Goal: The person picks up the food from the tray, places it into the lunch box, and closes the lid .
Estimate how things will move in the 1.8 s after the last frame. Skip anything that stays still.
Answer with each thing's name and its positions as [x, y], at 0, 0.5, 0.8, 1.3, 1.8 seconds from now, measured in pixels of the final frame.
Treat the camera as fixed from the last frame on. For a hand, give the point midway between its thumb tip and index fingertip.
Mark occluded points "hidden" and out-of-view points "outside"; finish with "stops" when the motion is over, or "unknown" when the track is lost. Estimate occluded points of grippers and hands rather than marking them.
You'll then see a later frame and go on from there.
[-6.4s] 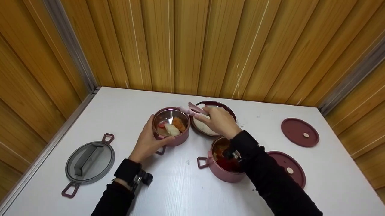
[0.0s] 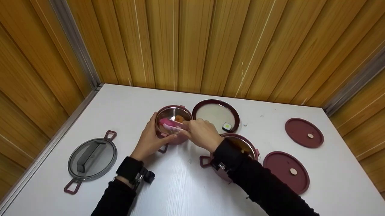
pink tongs: [175, 126] [175, 128] [176, 125] [186, 121] [206, 114]
right hand: [186, 135] [186, 137] [185, 133] [192, 128] [211, 119]

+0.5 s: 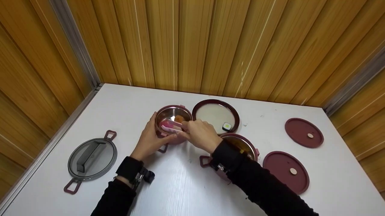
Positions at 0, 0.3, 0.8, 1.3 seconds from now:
pink tongs: [175, 128] [176, 125] [186, 121] [206, 114]
right hand: [186, 136] [185, 132] [192, 128] [211, 119]

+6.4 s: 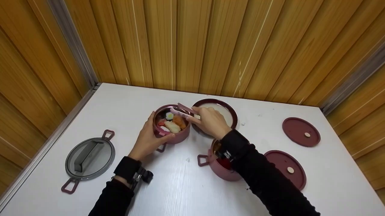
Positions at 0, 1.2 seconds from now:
pink tongs: [187, 113] [219, 101]
right hand: [191, 117] [225, 107]

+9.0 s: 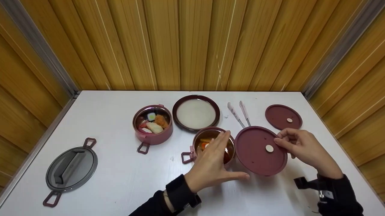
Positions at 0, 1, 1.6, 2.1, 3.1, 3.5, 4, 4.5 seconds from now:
large maroon lid: [261, 151] [225, 141] [216, 144] [215, 146] [215, 147] [212, 147] stops
left hand: [242, 154] [217, 144] [211, 146] [209, 149] [209, 149] [206, 150] [204, 141] [211, 144]
right hand: [279, 143] [243, 133] [234, 138] [232, 139] [233, 141] [231, 144] [229, 137] [222, 142]

